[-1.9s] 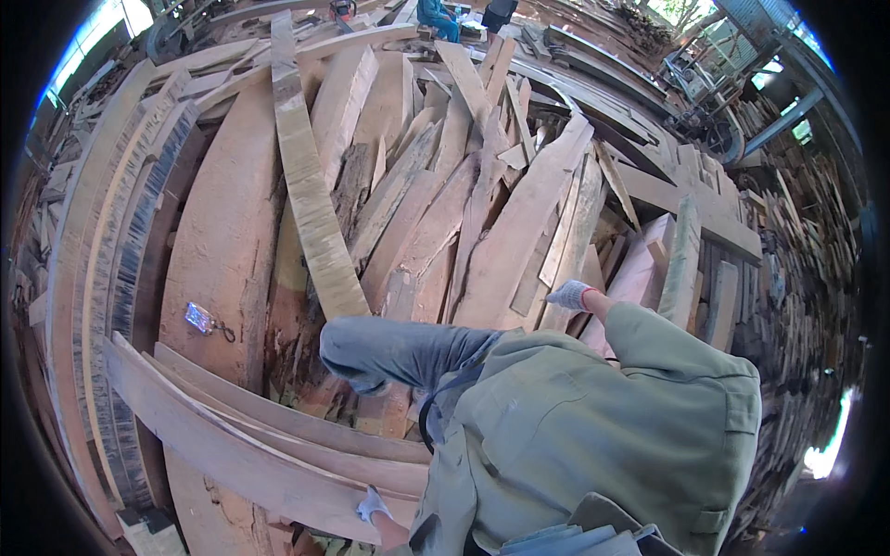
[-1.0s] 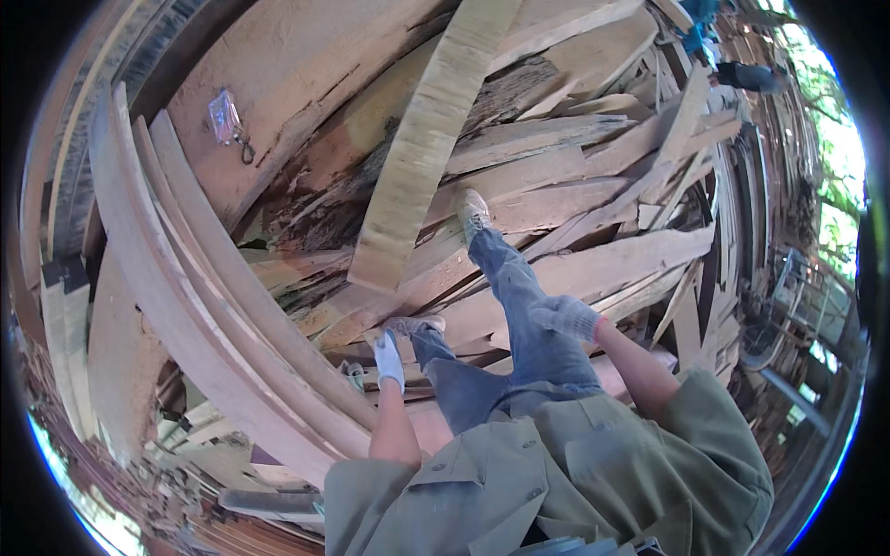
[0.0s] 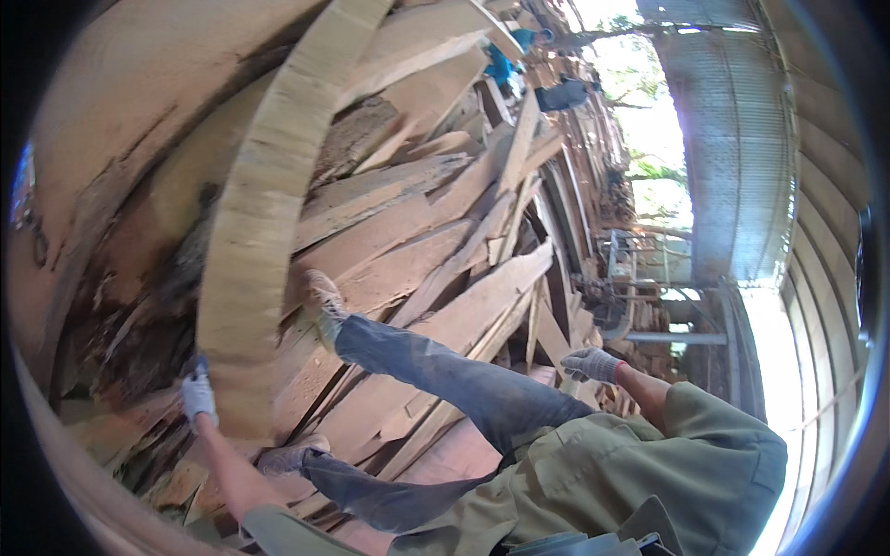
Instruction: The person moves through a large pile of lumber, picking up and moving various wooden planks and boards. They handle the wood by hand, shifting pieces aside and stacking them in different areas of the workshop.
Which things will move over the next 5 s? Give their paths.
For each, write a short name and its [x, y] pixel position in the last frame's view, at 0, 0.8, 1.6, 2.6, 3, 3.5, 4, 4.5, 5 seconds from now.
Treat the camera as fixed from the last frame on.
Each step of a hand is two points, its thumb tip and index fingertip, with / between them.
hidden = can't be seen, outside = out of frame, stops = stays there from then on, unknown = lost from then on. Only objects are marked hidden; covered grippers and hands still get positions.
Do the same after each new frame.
long yellowish wooden plank: [278, 153] [380, 150] [334, 370] hidden hidden [301, 142] [323, 95] [357, 84] [453, 205]
left hand: [201, 361]/[202, 371] [330, 416]/[323, 436] outside outside outside [190, 180]/[162, 202] [280, 168]/[236, 193] [337, 335]/[288, 366] [490, 530]/outside
right hand: [564, 363]/[564, 367] [413, 166]/[385, 179] [371, 347]/[331, 351] [326, 357]/[316, 344] [400, 92]/[394, 104] [375, 30]/[366, 46] [368, 28]/[360, 43] [390, 75]/[364, 89] [397, 183]/[356, 201]

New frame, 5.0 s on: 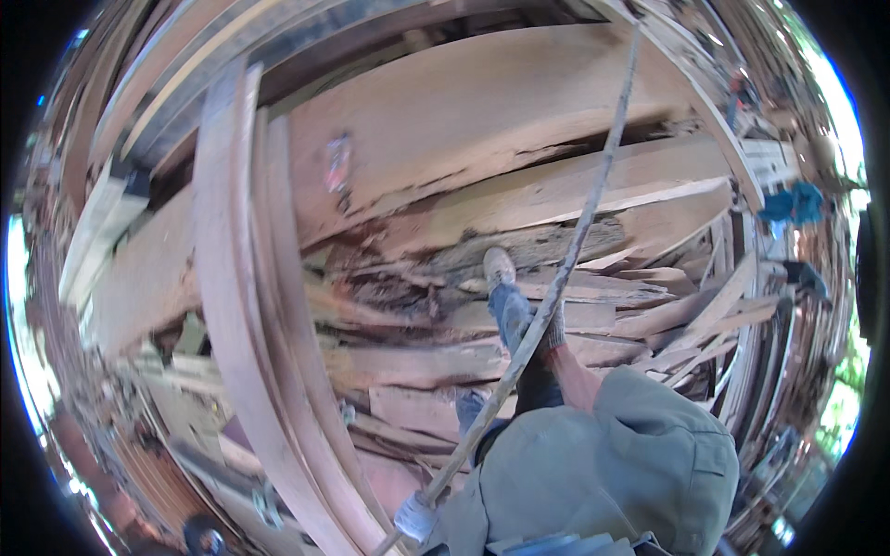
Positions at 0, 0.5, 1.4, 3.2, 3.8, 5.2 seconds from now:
long yellowish wooden plank: [535, 334] [501, 448] [441, 423] [385, 448] [336, 453] [333, 472]
left hand: [443, 494]/[417, 496] [473, 537]/[458, 541] [506, 528]/[490, 541] [419, 525]/[413, 521] [378, 534]/[376, 530] [307, 498]/[304, 501]
right hand: [562, 300]/[533, 298] [529, 316]/[504, 332] [446, 371]/[435, 376] [369, 385]/[368, 393] [346, 416]/[354, 410] [270, 453]/[269, 446]

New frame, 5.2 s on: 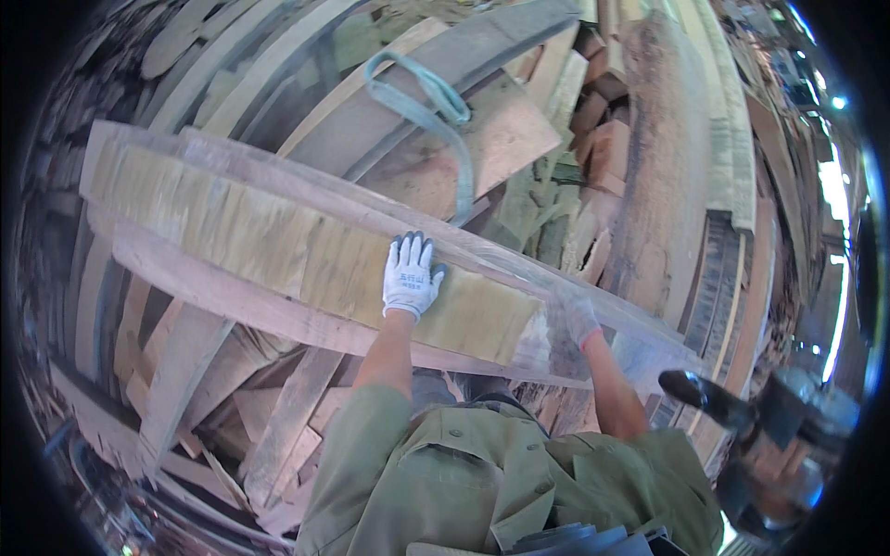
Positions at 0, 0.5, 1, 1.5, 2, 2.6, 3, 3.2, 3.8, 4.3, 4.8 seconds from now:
long yellowish wooden plank: [438, 303] [560, 328] stops
light green lifting sling: [428, 121] [428, 121] [413, 122] [541, 154] [591, 513] outside outside [441, 542] [429, 531] [481, 527] [490, 530]
left hand: [441, 269]/[427, 241] [454, 273]/[437, 249] [450, 280]/[435, 254] [440, 276]/[428, 251] [409, 248]/[398, 225] [415, 252]/[393, 223] [475, 349]/[468, 314] [531, 383]/[538, 350] [525, 417]/[525, 400] [597, 414]/[610, 391] [594, 398]/[607, 382]
right hand: [546, 296]/[547, 291] [445, 153]/[452, 137] [416, 148]/[417, 145] [544, 226]/[522, 221] [598, 517]/[592, 508] outside outside outside outside outside outside

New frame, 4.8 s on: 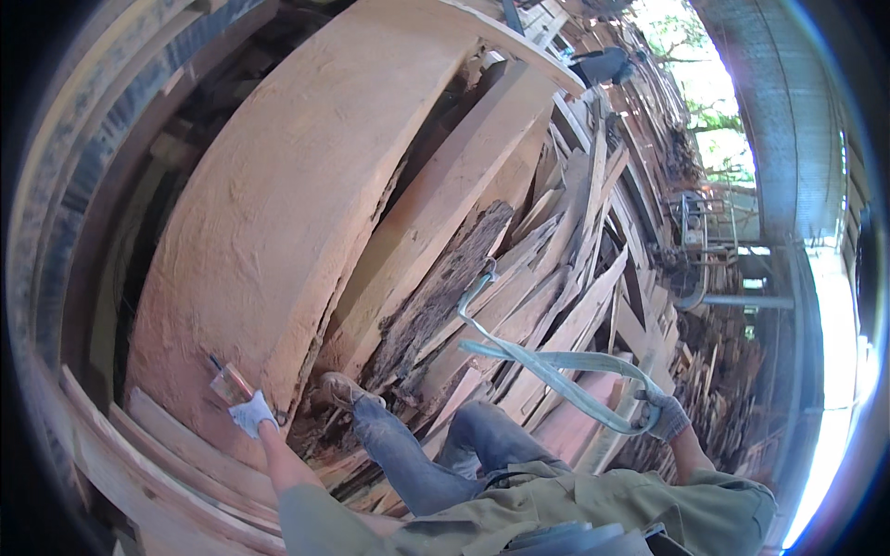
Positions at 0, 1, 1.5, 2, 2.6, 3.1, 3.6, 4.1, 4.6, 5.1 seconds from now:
light green lifting sling: [563, 373] [578, 163] [512, 174] [545, 126] [664, 11] outside hidden hidden hidden hidden
plastic-wrapped orange remote control: [232, 385] [221, 187] [209, 50] outside outside outside outside outside stops
left hand: [259, 390]/[235, 408] [221, 234]/[229, 244] [201, 109]/[190, 123] [273, 32]/[265, 41] outside outside outside outside outside outside
right hand: [653, 391]/[640, 394] [588, 194]/[585, 195] [521, 206]/[513, 206] [542, 124]/[543, 128] [685, 21]/[673, 21] outside outside outside outside outside

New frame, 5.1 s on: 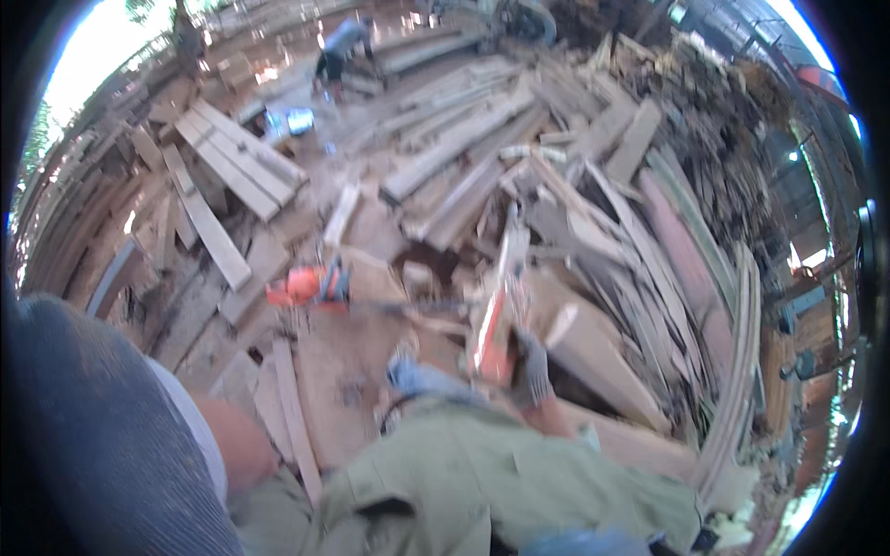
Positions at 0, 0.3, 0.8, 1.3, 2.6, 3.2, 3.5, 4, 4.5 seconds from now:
plastic-wrapped orange remote control: [496, 327] [478, 328] [483, 325] [480, 328] [469, 335] [465, 340] [459, 340] [464, 344] [471, 342]
left hand: [189, 312]/[159, 207] [155, 294]/[114, 195] [290, 334]/[285, 321] [314, 410]/[315, 413] [331, 438]/[335, 441] [341, 458]/[341, 461] [335, 455]/[333, 455] [331, 446]/[334, 447] [349, 453]/[351, 459]
right hand: [515, 330]/[495, 331] [500, 329]/[479, 334] [500, 322]/[483, 318] [498, 325]/[484, 319] [483, 324]/[464, 325] [478, 331]/[462, 331] [470, 330]/[456, 332] [481, 333]/[463, 333] [486, 334]/[472, 333]

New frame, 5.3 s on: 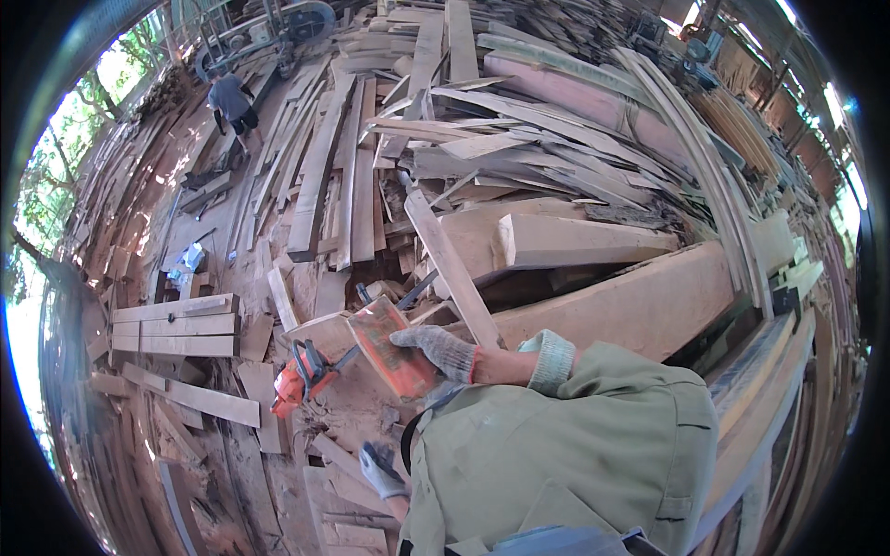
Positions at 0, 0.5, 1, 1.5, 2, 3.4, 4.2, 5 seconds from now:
left hand: [366, 450]/[370, 447] [404, 365]/[386, 343] [383, 372]/[376, 357] [389, 358]/[387, 345] [395, 354]/[394, 346] [410, 351]/[404, 345] [410, 362]/[404, 355] [397, 367]/[394, 360]
right hand: [392, 337]/[388, 342] [402, 327]/[391, 330] [391, 337]/[381, 339] [394, 336]/[384, 337] [399, 337]/[394, 337] [418, 337]/[408, 337] [417, 347]/[404, 342] [403, 351]/[391, 350]

